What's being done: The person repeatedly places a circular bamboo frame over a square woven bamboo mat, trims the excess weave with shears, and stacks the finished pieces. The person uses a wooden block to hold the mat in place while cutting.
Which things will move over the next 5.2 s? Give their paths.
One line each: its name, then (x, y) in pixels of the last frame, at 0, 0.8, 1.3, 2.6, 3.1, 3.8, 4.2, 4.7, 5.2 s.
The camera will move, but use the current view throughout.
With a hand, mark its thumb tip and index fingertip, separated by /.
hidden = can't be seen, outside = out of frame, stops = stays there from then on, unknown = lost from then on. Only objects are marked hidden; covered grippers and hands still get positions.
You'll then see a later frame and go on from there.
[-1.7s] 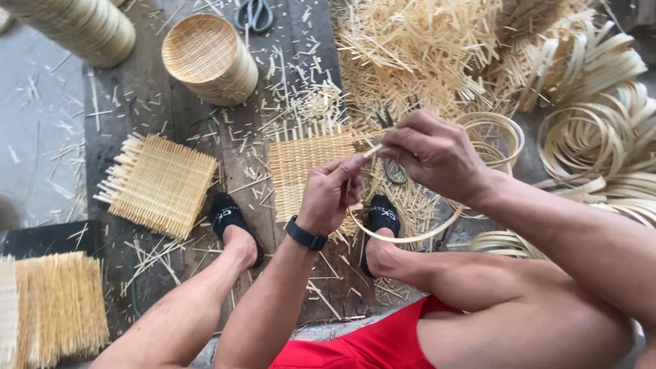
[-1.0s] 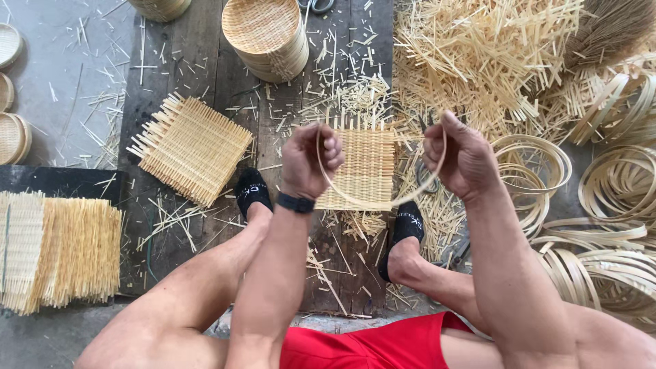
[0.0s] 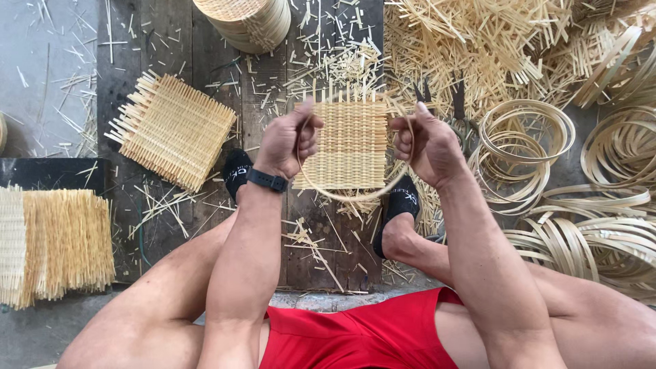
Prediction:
thin bamboo hoop: (355, 149) (339, 153) (339, 154) (342, 152) (343, 155) (351, 151) (347, 153) (348, 160) (348, 154)
left hand: (307, 103)/(316, 124) (302, 154)/(300, 144) (304, 158)/(298, 152) (306, 159)/(302, 156) (307, 164)/(303, 161) (336, 125)/(338, 117) (336, 123)/(337, 122) (336, 126)/(331, 126) (341, 171)/(348, 166)
right hand: (418, 107)/(400, 127) (373, 148)/(380, 142) (373, 146)/(379, 140) (377, 139)/(381, 137) (378, 142)/(382, 139) (325, 198)/(322, 158) (341, 154)/(337, 130) (366, 104)/(357, 111) (448, 152)/(451, 154)

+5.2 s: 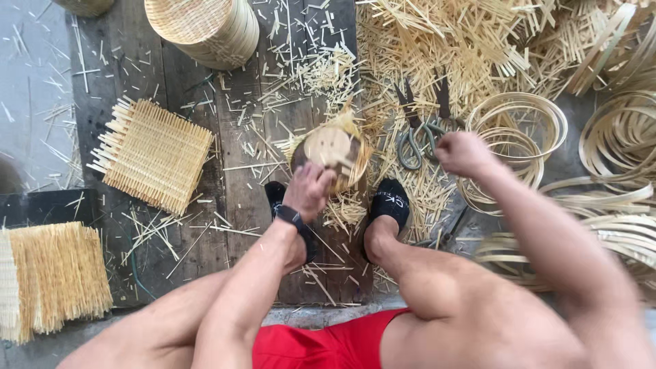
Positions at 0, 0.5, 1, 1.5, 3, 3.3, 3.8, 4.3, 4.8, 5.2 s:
round wooden block: (329, 152) (326, 161) (330, 158) (335, 164) (326, 164) (329, 165) (326, 164) (329, 165) stops
large shears with grey-green handles: (414, 125) (420, 152) (475, 115) (386, 156) (377, 147) (374, 144) (379, 147) (383, 146) (378, 149) (374, 148)
left hand: (324, 180)/(331, 175) (350, 170)/(315, 138) (345, 186)/(334, 136) (353, 185)/(338, 143) (340, 179)/(319, 143) (340, 186)/(331, 145) (333, 187)/(328, 142) (338, 186)/(330, 142) (347, 183)/(333, 138) (334, 194)/(345, 150)
right hand: (434, 152)/(438, 153) (413, 167)/(414, 168) (474, 126)/(449, 149) (398, 165)/(414, 155) (395, 150)/(405, 148) (387, 151)/(402, 143) (397, 148)/(404, 145) (394, 154)/(409, 145) (388, 155)/(404, 144) (384, 157)/(400, 143)

